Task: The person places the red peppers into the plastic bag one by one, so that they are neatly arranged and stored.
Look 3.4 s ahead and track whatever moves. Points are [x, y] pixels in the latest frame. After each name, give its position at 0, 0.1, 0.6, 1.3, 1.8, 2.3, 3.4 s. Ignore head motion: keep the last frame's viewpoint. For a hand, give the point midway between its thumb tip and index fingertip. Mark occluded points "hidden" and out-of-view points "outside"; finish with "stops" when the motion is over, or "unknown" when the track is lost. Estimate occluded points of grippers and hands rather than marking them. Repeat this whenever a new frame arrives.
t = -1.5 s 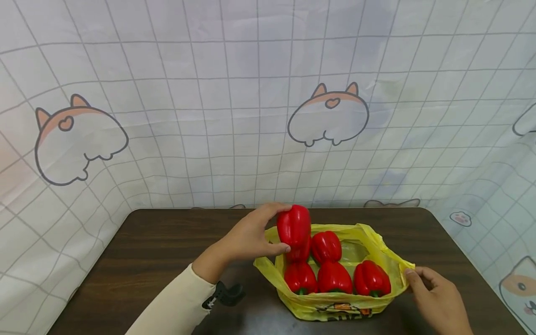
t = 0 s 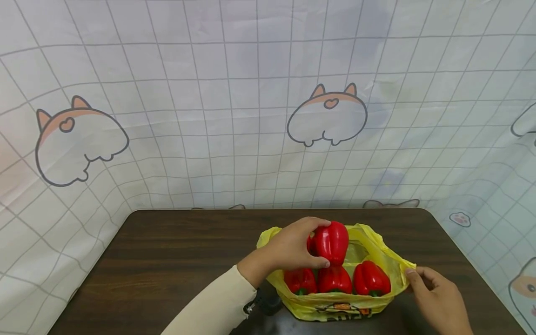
red bell pepper: [332, 243] [332, 243] [340, 244] [350, 247] [352, 243] [353, 238] [356, 244]
left hand: [325, 241] [327, 241] [335, 242] [344, 245] [348, 240] [348, 236] [348, 243]

